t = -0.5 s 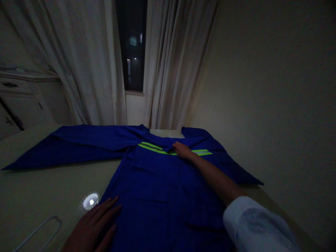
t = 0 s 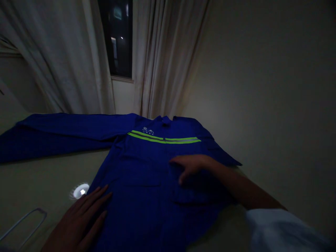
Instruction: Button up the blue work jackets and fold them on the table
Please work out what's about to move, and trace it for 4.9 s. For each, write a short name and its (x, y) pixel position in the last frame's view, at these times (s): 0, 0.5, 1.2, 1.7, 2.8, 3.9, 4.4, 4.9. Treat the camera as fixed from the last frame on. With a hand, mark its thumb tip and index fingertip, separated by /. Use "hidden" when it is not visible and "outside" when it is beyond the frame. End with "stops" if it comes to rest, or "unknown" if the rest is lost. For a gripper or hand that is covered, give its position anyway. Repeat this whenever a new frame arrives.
blue work jacket with green stripes: (163, 168) (167, 169) (171, 170) (175, 170) (173, 170) (174, 171) (176, 174) (176, 174)
left hand: (103, 217)/(111, 195) (104, 216)/(113, 194) (140, 198)/(142, 194) (170, 173)/(175, 176) (173, 170)/(173, 173) (176, 170)/(176, 172) (179, 187)/(173, 184) (177, 184)/(172, 186)
right hand: (177, 180)/(167, 163) (267, 211)/(250, 199) (180, 168)/(174, 165) (182, 175)/(175, 172) (175, 176)/(175, 176) (174, 173)/(178, 176) (182, 205)/(181, 201) (181, 212)/(181, 206)

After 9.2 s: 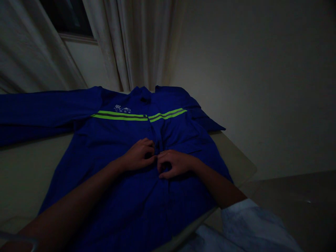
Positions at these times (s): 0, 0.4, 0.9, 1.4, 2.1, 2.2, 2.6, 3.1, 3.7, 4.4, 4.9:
left hand: (157, 157)/(149, 160) (156, 157)/(149, 159) (156, 157)/(149, 160) (157, 157)/(149, 159) (157, 156)/(149, 160) (157, 157)/(149, 160) (157, 157)/(149, 159) (157, 157)/(149, 159) (156, 157)/(149, 160) (156, 163)/(151, 165) (162, 164)/(158, 164)

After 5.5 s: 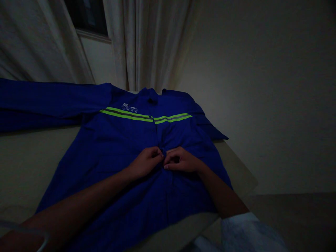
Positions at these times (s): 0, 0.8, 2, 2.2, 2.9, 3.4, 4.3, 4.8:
left hand: (164, 155)/(161, 160) (163, 155)/(162, 159) (162, 170)/(156, 174) (165, 165)/(158, 169) (165, 162)/(159, 166) (164, 161)/(159, 165) (163, 184)/(164, 170) (163, 195)/(174, 187)
right hand: (164, 170)/(165, 168) (163, 167)/(164, 167) (162, 173)/(167, 167) (161, 171)/(166, 166) (163, 168)/(165, 165) (164, 169)/(164, 169) (166, 174)/(159, 154) (197, 153)/(190, 148)

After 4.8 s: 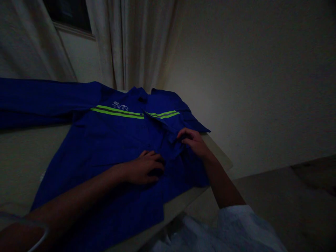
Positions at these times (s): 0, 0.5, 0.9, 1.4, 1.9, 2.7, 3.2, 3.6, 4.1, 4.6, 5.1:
left hand: (156, 180)/(166, 173) (156, 175)/(161, 167) (151, 169)/(154, 169) (150, 164)/(155, 164) (154, 163)/(159, 164) (155, 164)/(152, 167) (156, 165)/(154, 166) (155, 169)/(152, 172) (156, 176)/(152, 180) (155, 167)/(154, 163) (157, 167)/(155, 164)
right hand: (184, 142)/(178, 138) (162, 175)/(164, 162) (164, 168)/(165, 161) (162, 162)/(163, 163) (160, 160)/(162, 164) (159, 165)/(160, 163) (160, 163)/(160, 163) stops

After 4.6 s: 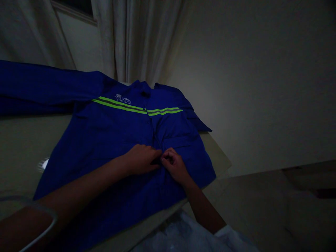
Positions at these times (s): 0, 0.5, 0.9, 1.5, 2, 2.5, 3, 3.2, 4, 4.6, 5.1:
left hand: (157, 163)/(156, 159) (158, 163)/(157, 160) (160, 161)/(157, 159) (152, 142)/(151, 142) (150, 140)/(151, 141) (150, 140)/(151, 139) (149, 139)/(149, 140) (149, 139)/(147, 141) (148, 141)/(149, 142) stops
right hand: (160, 158)/(161, 159) (160, 157)/(161, 160) (168, 151)/(166, 152) (157, 141)/(158, 141) (155, 140)/(156, 139) (154, 139)/(155, 141) (155, 138)/(156, 141) (154, 140)/(154, 139) (154, 142)/(152, 141) (154, 143)/(151, 140) (154, 140)/(153, 139)

